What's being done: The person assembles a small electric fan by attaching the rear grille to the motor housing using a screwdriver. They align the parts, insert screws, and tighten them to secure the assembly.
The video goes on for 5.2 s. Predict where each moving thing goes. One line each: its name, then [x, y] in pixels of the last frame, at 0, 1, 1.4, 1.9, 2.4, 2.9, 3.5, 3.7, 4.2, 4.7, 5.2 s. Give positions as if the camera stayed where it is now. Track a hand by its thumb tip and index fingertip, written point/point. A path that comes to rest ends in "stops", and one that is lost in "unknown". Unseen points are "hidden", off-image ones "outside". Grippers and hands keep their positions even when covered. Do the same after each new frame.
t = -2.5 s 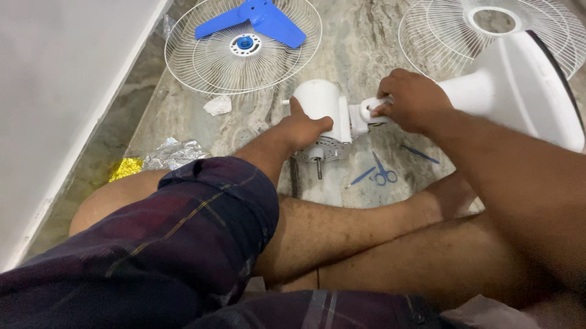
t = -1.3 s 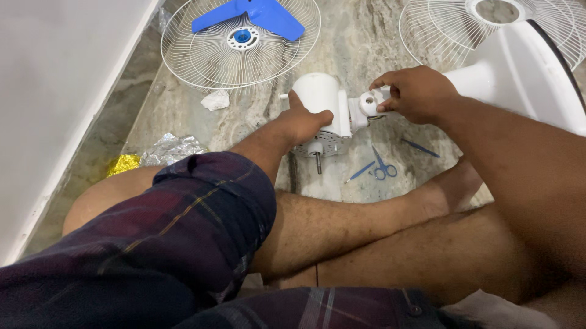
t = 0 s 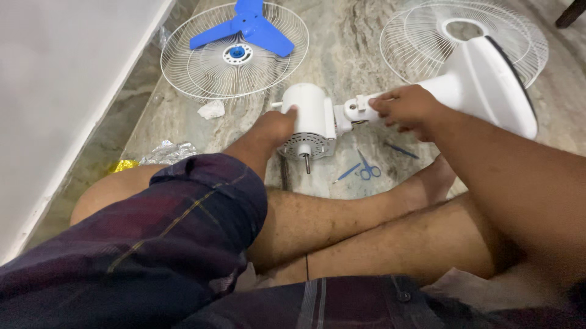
white table fan body with black-bottomed base: [430, 94] [420, 94] [409, 88] [393, 75] [398, 72] [403, 75] [401, 75] [400, 77] [399, 83] [435, 55] [449, 32]
left hand: [297, 120]/[270, 115] [309, 100]/[296, 110] [297, 82]/[285, 85] [308, 93]/[254, 74] [313, 87]/[273, 55] [284, 75]/[274, 60] [295, 70]/[297, 65] [287, 70]/[289, 68] [296, 86]/[257, 96] [308, 22]/[293, 20] outside
right hand: [371, 101]/[376, 104] [444, 77]/[433, 113] [430, 83]/[434, 115] [399, 155]/[404, 148] [385, 155]/[384, 151] [361, 178]/[365, 175] [446, 63]/[446, 66] [552, 26]/[548, 31] [556, 46]/[533, 42] outside [585, 6]/[560, 12]

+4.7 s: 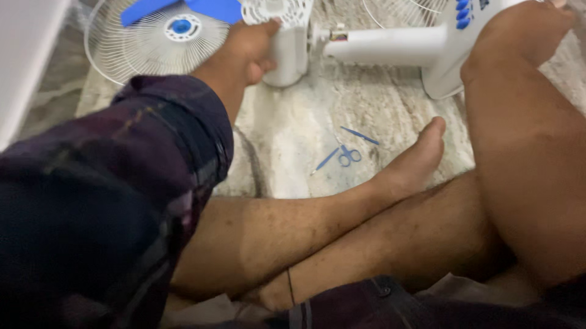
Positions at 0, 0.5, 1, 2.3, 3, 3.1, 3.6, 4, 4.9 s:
white table fan body with black-bottomed base: [398, 46] [408, 22] [405, 30] [300, 73] [302, 67] [302, 67] [302, 67] [302, 67] [275, 81]
left hand: [277, 22]/[263, 21] outside [409, 58]/[390, 14] [259, 62]/[260, 40] [217, 133]/[199, 129] [216, 131]/[194, 127] [197, 142]/[203, 137] [241, 106]/[242, 101] [239, 100]/[231, 93]
right hand: outside outside outside [350, 80]/[344, 91] [305, 138]/[303, 132] [306, 135]/[304, 130] [305, 138]/[305, 137] [367, 82]/[364, 78] [337, 72]/[341, 76]

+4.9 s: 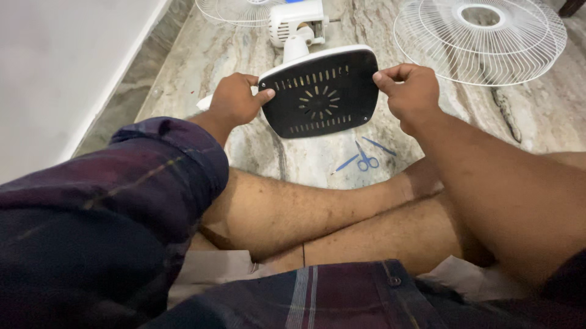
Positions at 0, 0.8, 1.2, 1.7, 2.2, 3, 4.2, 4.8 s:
small blue screwdriver: [379, 146] [379, 146] [379, 146] [379, 146] [379, 146] [375, 131] [377, 87] [385, 76]
left hand: [272, 95]/[264, 88] [273, 99]/[268, 89] [272, 100]/[269, 88] [277, 94]/[272, 84] [275, 97]/[265, 91] [268, 122]/[242, 114] [372, 70]/[375, 77] [288, 63]/[271, 83]
right hand: [375, 76]/[377, 80] [372, 63]/[380, 66] [373, 61]/[391, 58] [378, 51]/[376, 41] [388, 109]/[395, 100] [381, 137]/[383, 142] [381, 94]/[373, 102] [385, 85]/[383, 88]

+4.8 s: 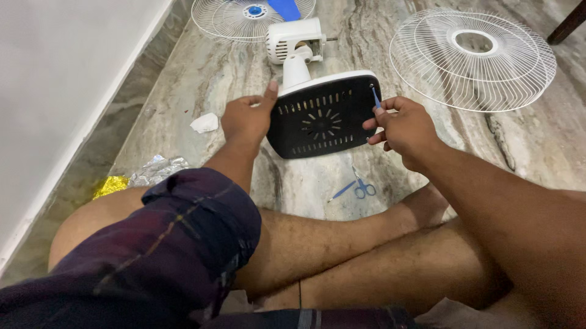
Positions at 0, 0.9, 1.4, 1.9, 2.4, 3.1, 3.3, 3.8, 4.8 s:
left hand: [278, 86]/[261, 103] [285, 88]/[276, 106] [285, 91]/[277, 103] [289, 91]/[281, 104] [290, 91]/[277, 102] stops
right hand: [378, 110]/[375, 112] [377, 105]/[374, 108] [377, 103]/[381, 111] [384, 90]/[395, 98] [374, 99]/[365, 103] [384, 96]/[379, 97] [379, 98]/[376, 101] [375, 97]/[372, 101] [382, 95]/[380, 96]

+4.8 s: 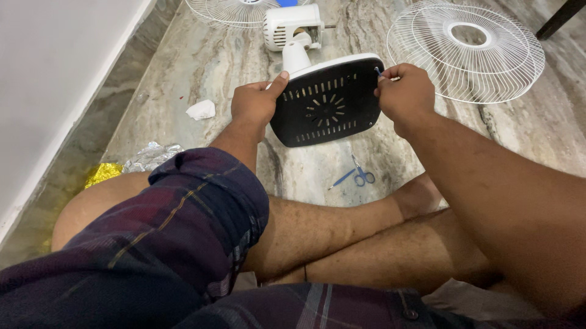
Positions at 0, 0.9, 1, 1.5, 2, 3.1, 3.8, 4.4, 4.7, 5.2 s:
small blue screwdriver: [380, 75] [378, 91] [379, 81] [380, 74] [378, 74] [382, 66] [352, 115] [329, 154] [338, 146] [359, 127]
small silver screw: [376, 69] [373, 69] [372, 68] [372, 68] [374, 67] [380, 62] [377, 64] [377, 64] [377, 64] [381, 57]
left hand: [287, 76]/[273, 89] [285, 76]/[272, 89] [284, 76]/[272, 90] [284, 75]/[271, 89] [285, 74]/[270, 87] [287, 73]/[280, 88] [272, 79]/[266, 101] [290, 103]/[331, 151] [293, 111]/[304, 152] [288, 115]/[279, 111]
right hand: [382, 80]/[380, 82] [375, 84]/[373, 88] [379, 85]/[378, 88] [384, 78]/[384, 78] [380, 77]/[379, 81] [384, 68]/[390, 74] [396, 100]/[395, 115] [323, 170]/[324, 162] [327, 160]/[327, 161] [340, 141]/[338, 141]

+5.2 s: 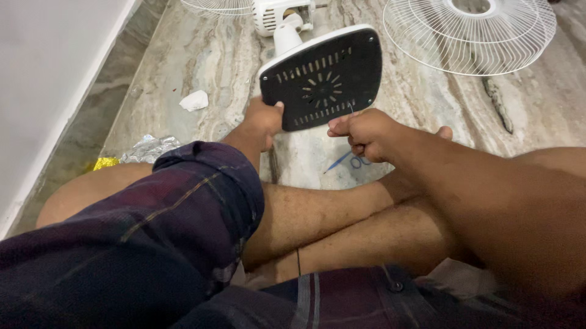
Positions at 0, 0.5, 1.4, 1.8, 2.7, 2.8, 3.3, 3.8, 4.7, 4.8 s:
white table fan body with black-bottomed base: [312, 66] [349, 46] [356, 54] [358, 58] [345, 45] [340, 43] [343, 42] [345, 44] [348, 56] [349, 55]
small blue screwdriver: [353, 112] [350, 102] [349, 102] [349, 118] [347, 132] [347, 133] [333, 132] [328, 137] [328, 133] [329, 132]
small silver screw: [371, 39] hidden hidden hidden hidden hidden outside outside outside outside
small silver screw: hidden [324, 104] [323, 109] [322, 109] [321, 108] [316, 104] [318, 108] [321, 113] [326, 124] [327, 123]
left hand: [282, 104]/[272, 101] [306, 55]/[305, 65] [317, 61]/[311, 73] [320, 71]/[316, 80] [316, 98]/[316, 93] [311, 94]/[313, 92] [315, 105]/[314, 95] [317, 111]/[315, 102] [321, 122]/[318, 111] [321, 122]/[318, 111]
right hand: [334, 128]/[332, 128] [322, 111]/[329, 106] [327, 110]/[331, 109] [328, 116]/[337, 126] [332, 119]/[329, 127] [340, 119]/[335, 128] [330, 128]/[322, 126] [323, 131]/[316, 136] [326, 134]/[322, 125] [326, 133]/[324, 125]

